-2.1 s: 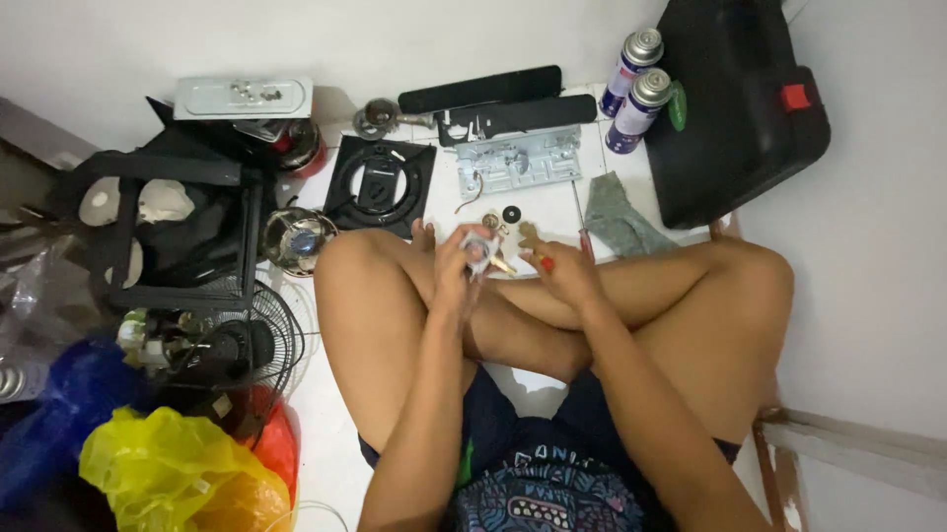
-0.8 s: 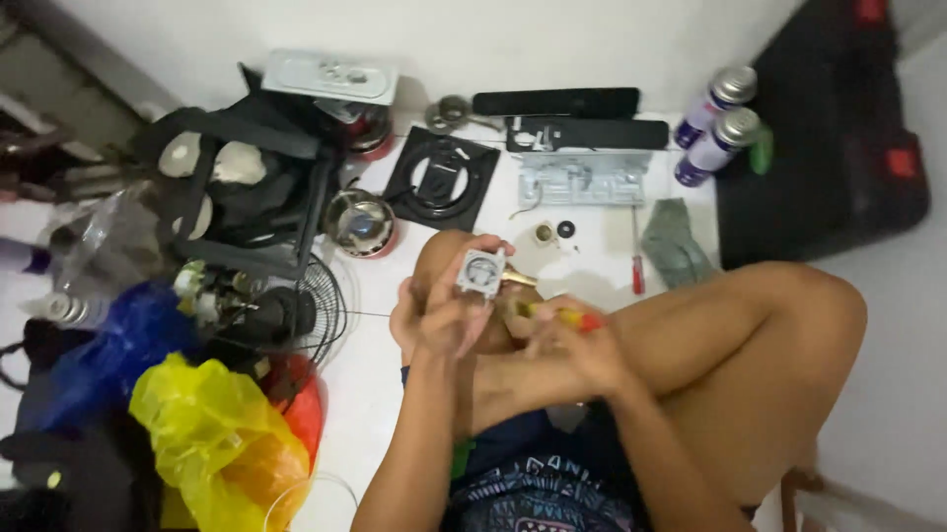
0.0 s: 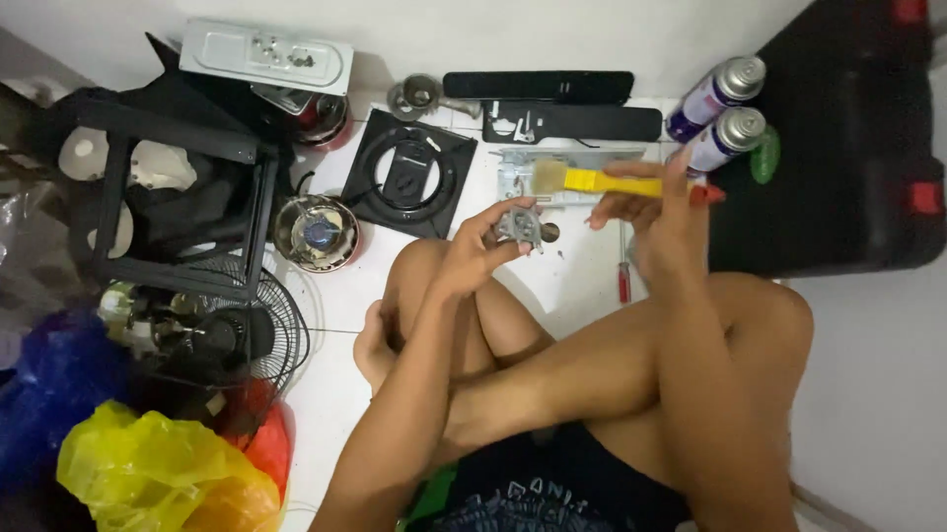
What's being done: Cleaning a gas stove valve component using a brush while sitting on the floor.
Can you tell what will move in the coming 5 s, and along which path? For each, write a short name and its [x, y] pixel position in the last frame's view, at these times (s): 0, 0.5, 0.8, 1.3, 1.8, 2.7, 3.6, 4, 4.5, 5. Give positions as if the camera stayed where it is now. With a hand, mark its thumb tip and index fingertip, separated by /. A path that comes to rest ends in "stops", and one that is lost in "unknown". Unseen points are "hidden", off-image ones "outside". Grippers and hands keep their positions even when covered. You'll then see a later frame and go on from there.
silver gas valve with brass nozzle: [518, 228] [533, 225] [513, 240] [508, 230] [518, 242] [525, 203] [532, 220] stops
yellow paintbrush with red tip: [621, 185] [618, 241] [599, 241] [589, 244] [599, 252] [606, 191] [603, 246] [605, 256] [594, 255] [585, 255]
left hand: [530, 247]/[531, 199] [541, 245]/[539, 187] [519, 258]/[520, 202] [513, 250]/[520, 196] [519, 262]/[533, 207] [506, 176]/[539, 171] [533, 222]/[546, 193] [536, 227]/[553, 197] [533, 206]/[560, 201] [529, 198]/[556, 207]
right hand: [698, 164]/[611, 162] [632, 256]/[606, 239] [597, 242]/[577, 239] [594, 247]/[572, 237] [593, 253]/[577, 246] [610, 180]/[594, 182] [568, 232]/[562, 224] [545, 236]/[546, 214] [541, 232]/[545, 224] [537, 238]/[535, 235]

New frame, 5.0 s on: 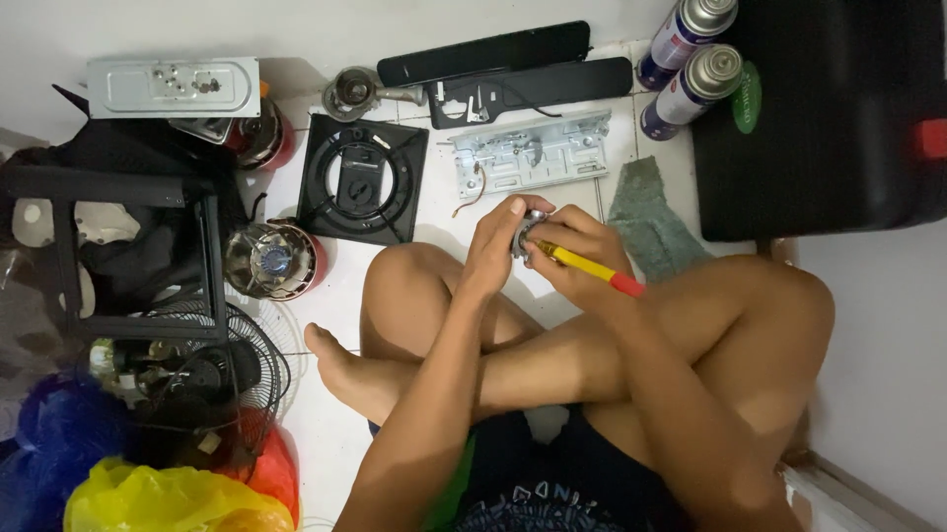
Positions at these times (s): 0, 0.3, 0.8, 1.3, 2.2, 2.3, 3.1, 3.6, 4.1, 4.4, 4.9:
left hand: [517, 203]/[550, 207] [522, 202]/[547, 211] [505, 192]/[537, 202] [518, 199]/[543, 210] [488, 190]/[538, 211] [484, 189]/[537, 212] [486, 190]/[537, 211] [486, 190]/[537, 212] [487, 187]/[538, 209] [483, 186]/[538, 208] [474, 185]/[537, 202]

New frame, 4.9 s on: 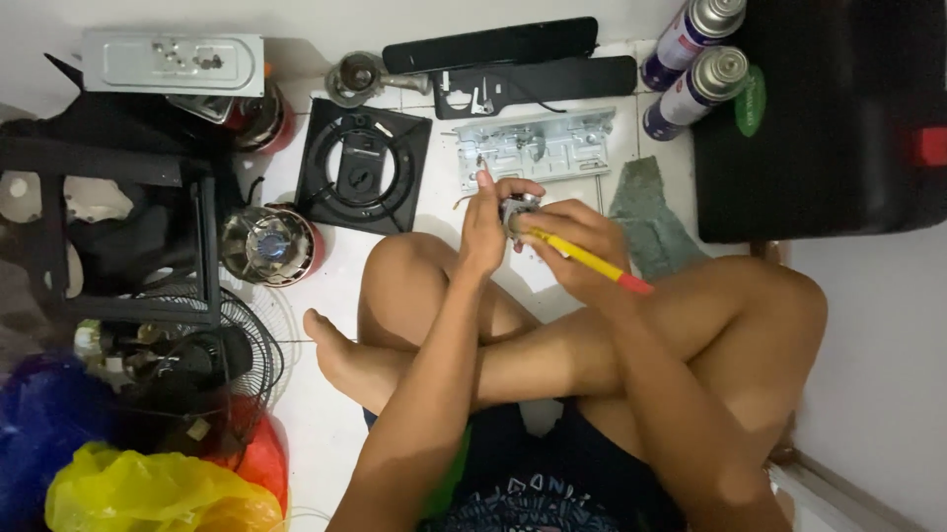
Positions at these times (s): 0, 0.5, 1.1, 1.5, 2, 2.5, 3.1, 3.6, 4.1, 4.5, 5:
silver gas valve with brass nozzle: [516, 214] [519, 213] [521, 209] [532, 199] [528, 214] [540, 215] [536, 185] [528, 185] [516, 170] [519, 186] [515, 183]
yellow paintbrush with red tip: [582, 256] [590, 244] [584, 236] [617, 197] [614, 210] [620, 197] [644, 196] [631, 192] [617, 185] [582, 230] [567, 249]
left hand: [475, 172]/[537, 191] [478, 174]/[542, 186] [488, 177]/[537, 181] [519, 192]/[533, 163] [530, 186]/[541, 178] [529, 192]/[551, 184] [563, 208]/[521, 131] [544, 197]/[523, 152] [526, 175]/[526, 166] [499, 158]/[521, 173] [504, 158]/[528, 180]
right hand: [529, 239]/[520, 221] [533, 237]/[530, 221] [531, 222]/[532, 208] [552, 206]/[557, 188] [549, 219]/[554, 202] [556, 214]/[558, 196] [602, 186]/[585, 177] [591, 192]/[590, 181] [578, 197]/[585, 169] [545, 217]/[536, 209] [535, 233]/[521, 218]

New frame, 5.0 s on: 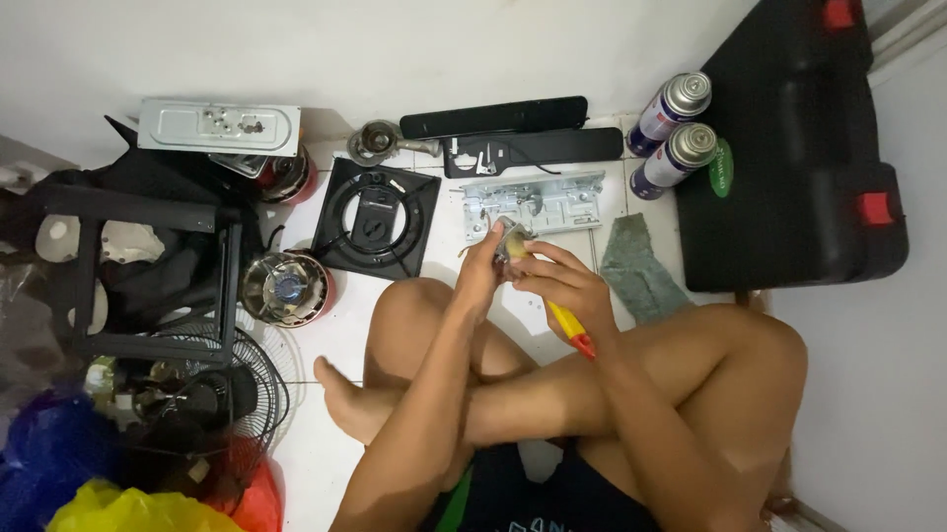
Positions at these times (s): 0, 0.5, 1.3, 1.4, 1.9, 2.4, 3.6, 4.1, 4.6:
silver gas valve with brass nozzle: [509, 245] [505, 238] [525, 256] [523, 259] [529, 256] [531, 251] [534, 253] [524, 261] [531, 263]
yellow paintbrush with red tip: [556, 304] [610, 264] [611, 257] [609, 260] [630, 245] [635, 258] [639, 253] [627, 259] [617, 257]
left hand: [499, 223]/[521, 243] [522, 245]/[518, 219] [538, 277]/[537, 234] [541, 274]/[544, 233] [531, 276]/[537, 216] [546, 276]/[547, 231] [549, 276]/[544, 232] [548, 273]/[535, 250] [552, 283]/[533, 247]
right hand: [527, 289]/[515, 276] [586, 268]/[582, 260] [581, 245]/[581, 237] [574, 252]/[576, 244] [608, 227]/[613, 222] [611, 244]/[612, 241] [626, 238]/[618, 228] [602, 245]/[595, 236] [584, 243]/[578, 232]

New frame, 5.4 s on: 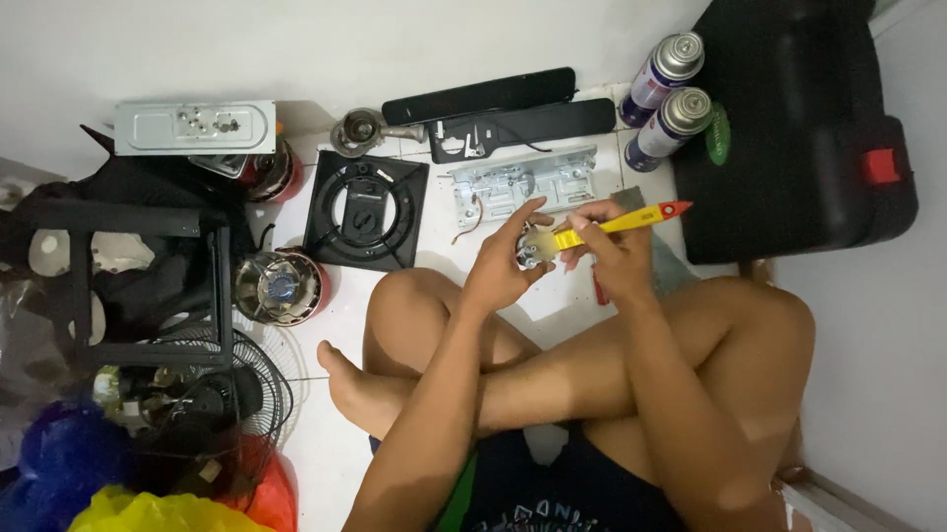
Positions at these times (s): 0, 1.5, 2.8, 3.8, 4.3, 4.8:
silver gas valve with brass nozzle: [533, 248] [509, 240] [518, 255] [505, 247] [513, 245] [515, 246]
yellow paintbrush with red tip: [610, 226] [609, 230] [616, 221] [600, 228] [601, 230] [590, 235]
left hand: [548, 269]/[542, 200] [491, 206]/[524, 218] [523, 227]/[536, 233] [493, 220]/[514, 215] [496, 221]/[520, 221] [499, 231]/[518, 223]
right hand: [577, 218]/[574, 217] [580, 214]/[571, 206] [591, 212]/[588, 203] [572, 227]/[566, 214] [574, 234]/[568, 227] [564, 239]/[559, 232]

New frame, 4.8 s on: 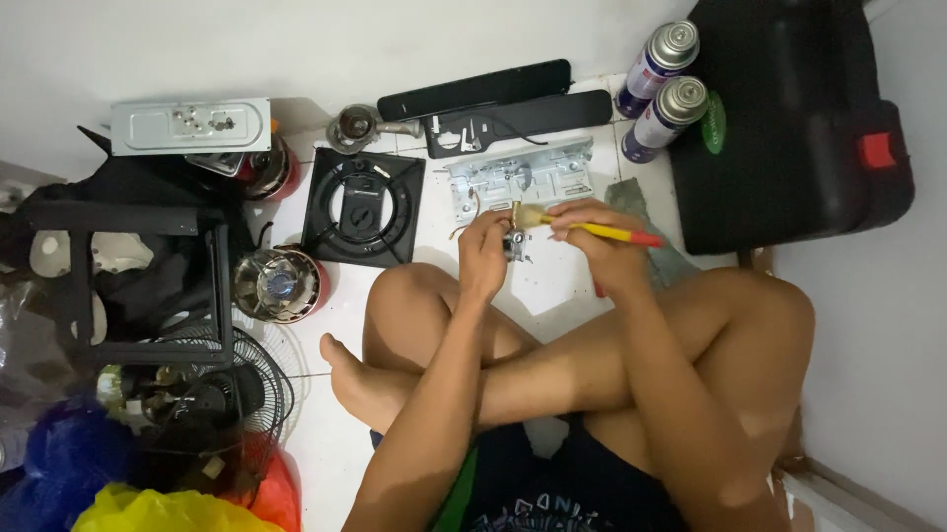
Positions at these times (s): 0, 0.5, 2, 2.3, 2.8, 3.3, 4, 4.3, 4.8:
yellow paintbrush with red tip: [589, 228] [592, 237] [608, 218] [604, 210] [614, 204] [621, 197] [619, 194] [612, 199] [616, 210]
left hand: [497, 225]/[516, 217] [498, 232]/[522, 214] [527, 242]/[531, 226] [532, 245]/[534, 231] [531, 242]/[529, 230] [528, 242]/[527, 230] [537, 249]/[537, 235] [531, 246]/[532, 233] [529, 228]/[523, 214]
right hand: [562, 232]/[557, 225] [561, 241]/[555, 234] [578, 216]/[576, 210] [577, 211]/[574, 207] [591, 203]/[586, 201] [602, 199]/[591, 202] [602, 196]/[594, 197] [591, 203]/[584, 200] [603, 205]/[591, 197]

